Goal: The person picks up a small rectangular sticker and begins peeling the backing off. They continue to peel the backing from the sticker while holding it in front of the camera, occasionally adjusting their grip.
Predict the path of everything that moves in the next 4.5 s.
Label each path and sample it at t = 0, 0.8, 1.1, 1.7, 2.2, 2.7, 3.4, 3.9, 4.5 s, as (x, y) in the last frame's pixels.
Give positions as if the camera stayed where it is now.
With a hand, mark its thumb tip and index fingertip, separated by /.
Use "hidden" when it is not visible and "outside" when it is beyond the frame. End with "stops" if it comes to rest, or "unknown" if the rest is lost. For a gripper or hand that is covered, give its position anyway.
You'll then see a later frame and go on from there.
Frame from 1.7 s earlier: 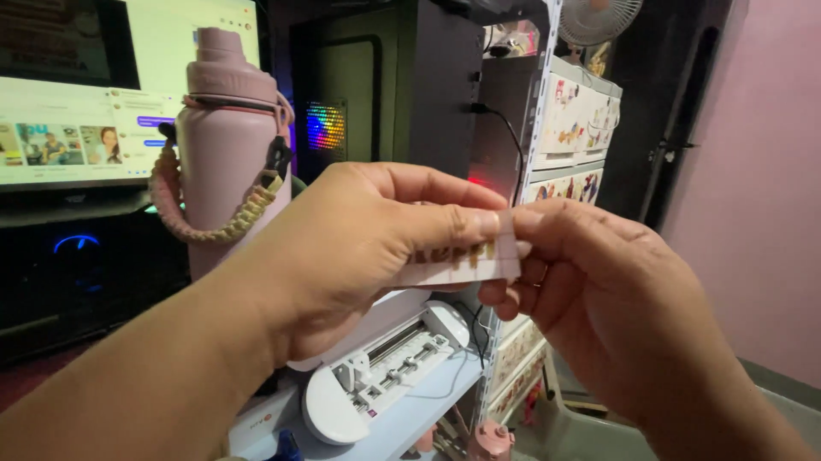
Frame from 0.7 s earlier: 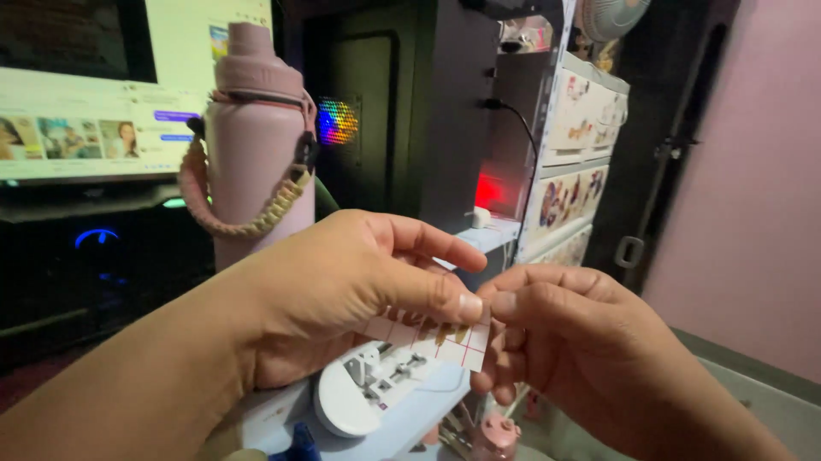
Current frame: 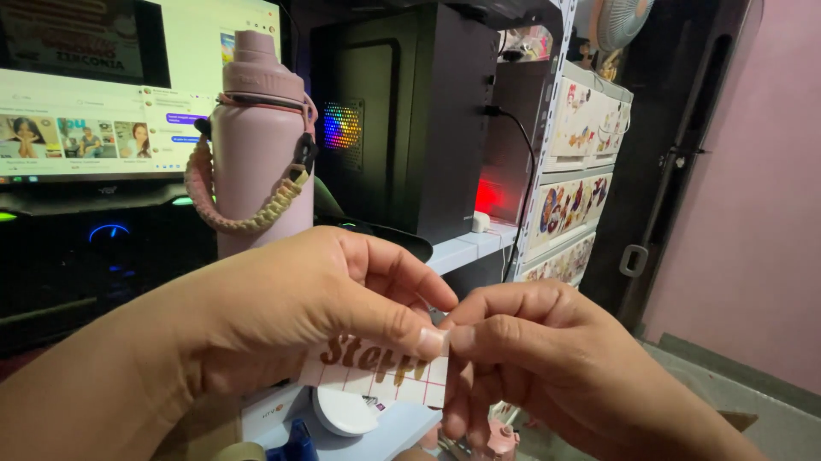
gold-lettered sticker with grid transfer tape: (378, 362) (400, 309) (381, 284) (320, 281) (366, 285) (363, 285) (321, 279) (262, 288) (272, 244)
left hand: (439, 344)/(451, 313) (438, 301)/(437, 289) (423, 294)/(431, 288) (371, 287)/(375, 280) (417, 292)/(412, 296) (414, 293)/(413, 302) (376, 287)/(367, 293) (319, 296)/(318, 297) (308, 250)/(314, 249)
right hand: (451, 338)/(445, 368) (454, 294)/(452, 317) (447, 280)/(435, 301) (393, 291)/(376, 312) (436, 286)/(415, 312) (432, 285)/(417, 310) (389, 280)/(377, 306) (336, 291)/(319, 313) (352, 248)/(333, 279)

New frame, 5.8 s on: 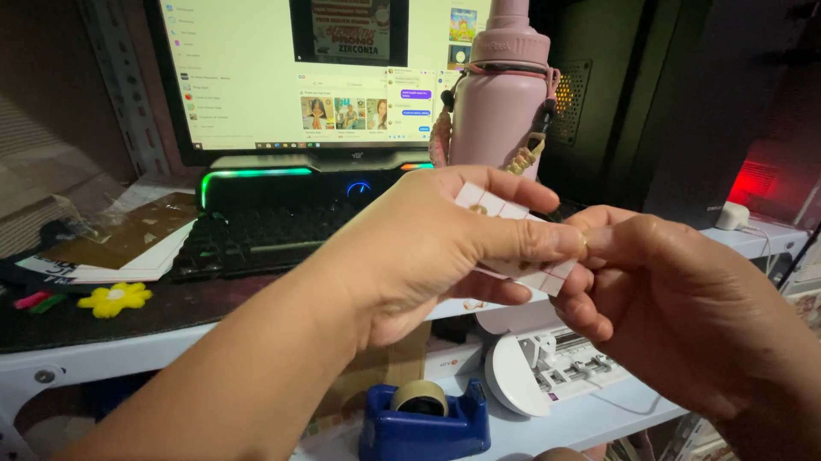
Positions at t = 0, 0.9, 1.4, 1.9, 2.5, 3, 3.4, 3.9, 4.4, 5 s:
gold-lettered sticker with grid transfer tape: (516, 239) (533, 276) (527, 276) (523, 278) (559, 263) (581, 308) (526, 280) (535, 297) (537, 299) (507, 346)
left hand: (581, 242)/(556, 210) (590, 257)/(593, 238) (584, 261)/(588, 245) (582, 255)/(579, 250) (575, 261)/(574, 242) (622, 266)/(629, 239) (575, 236)/(576, 212) (584, 240)/(560, 198) (567, 238)/(554, 213) (528, 271)/(511, 307)
right hand: (584, 243)/(561, 261) (588, 255)/(575, 261) (592, 262)/(569, 252) (598, 266)/(581, 257) (638, 253)/(638, 264) (635, 253)/(500, 175) (574, 255)/(555, 217) (568, 255)/(554, 214) (564, 255)/(556, 221) (527, 296)/(520, 319)

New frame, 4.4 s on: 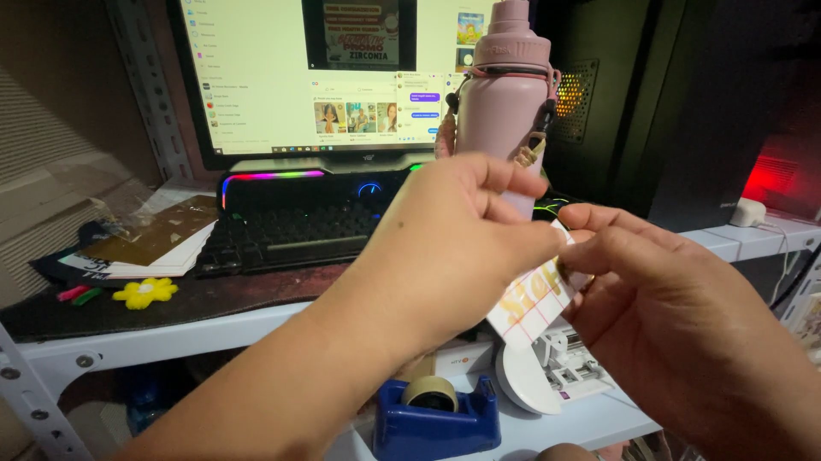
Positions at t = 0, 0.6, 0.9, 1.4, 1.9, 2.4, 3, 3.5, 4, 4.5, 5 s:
gold-lettered sticker with grid transfer tape: (535, 291) (508, 336) (512, 339) (510, 319) (495, 287) (505, 254) (507, 266) (497, 260) (539, 258) (545, 255) (549, 254)
left hand: (559, 231)/(550, 209) (526, 264)/(510, 299) (527, 260)/(515, 304) (533, 247)/(539, 290) (537, 228)/(516, 276) (529, 265)/(533, 275) (498, 262)/(491, 291) (500, 257)/(526, 235) (529, 262)/(559, 223) (538, 267)/(567, 218) (538, 263)/(567, 218)
right hand: (561, 249)/(555, 216) (529, 289)/(521, 311) (533, 288)/(524, 304) (549, 292)/(538, 307) (555, 274)/(541, 302) (546, 274)/(527, 292) (559, 285)/(545, 294) (551, 255)/(533, 262) (571, 250)/(536, 256) (569, 244)/(540, 256) (570, 237)/(531, 255)

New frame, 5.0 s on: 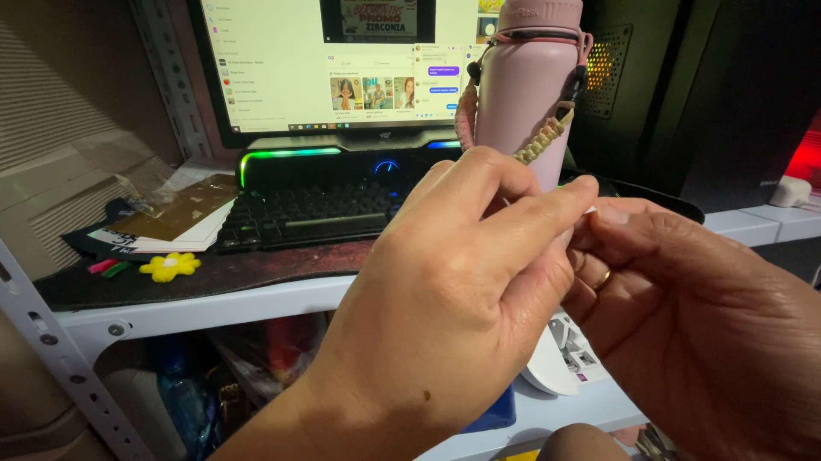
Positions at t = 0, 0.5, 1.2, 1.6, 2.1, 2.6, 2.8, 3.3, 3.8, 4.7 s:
gold-lettered sticker with grid transfer tape: (575, 223) (566, 223) (553, 221) stops
left hand: (563, 231)/(597, 183) (556, 230)/(589, 189) (543, 232)/(570, 188) (544, 233)/(572, 187) (548, 236)/(576, 190) (543, 238)/(576, 194) (547, 238)/(574, 193) (547, 237)/(573, 195) (544, 236)/(577, 189) (547, 235)/(576, 187)
right hand: (597, 207)/(555, 225) (586, 204)/(532, 217) (573, 200)/(512, 200) (575, 202)/(515, 197) (577, 204)/(523, 206) (576, 209)/(533, 212) (575, 210)/(527, 203) (576, 211)/(531, 214) (572, 210)/(520, 211) (570, 205)/(497, 188)

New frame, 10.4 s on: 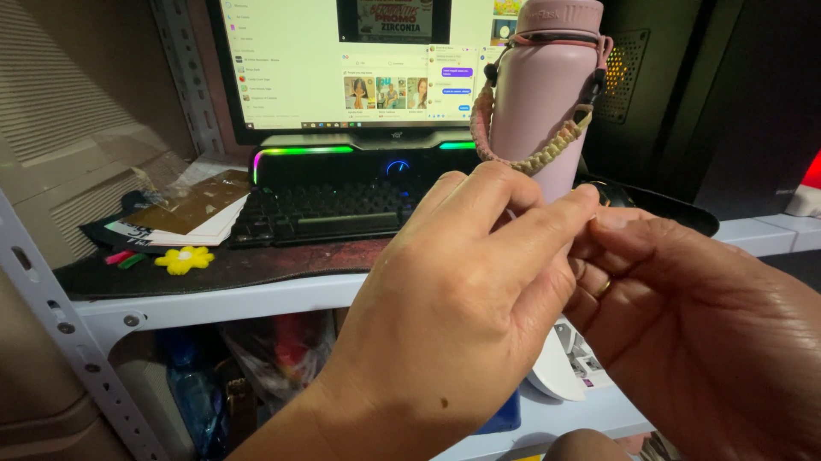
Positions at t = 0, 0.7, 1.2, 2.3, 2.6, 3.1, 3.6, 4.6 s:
gold-lettered sticker with grid transfer tape: (580, 227) (577, 226) (579, 225) (579, 222) (579, 224) (570, 226) (674, 354) (653, 411)
left hand: (565, 242)/(596, 191) (564, 241)/(597, 196) (563, 244)/(599, 190) (564, 238)/(596, 185) (560, 238)/(597, 185) (552, 242)/(586, 191) (658, 334)/(675, 331) (618, 360)/(619, 382)
right hand: (597, 210)/(542, 206) (594, 214)/(545, 213) (596, 213)/(546, 212) (598, 210)/(545, 215) (597, 210)/(542, 213) (594, 216)/(547, 219) (679, 321)/(694, 331) (658, 422)/outside

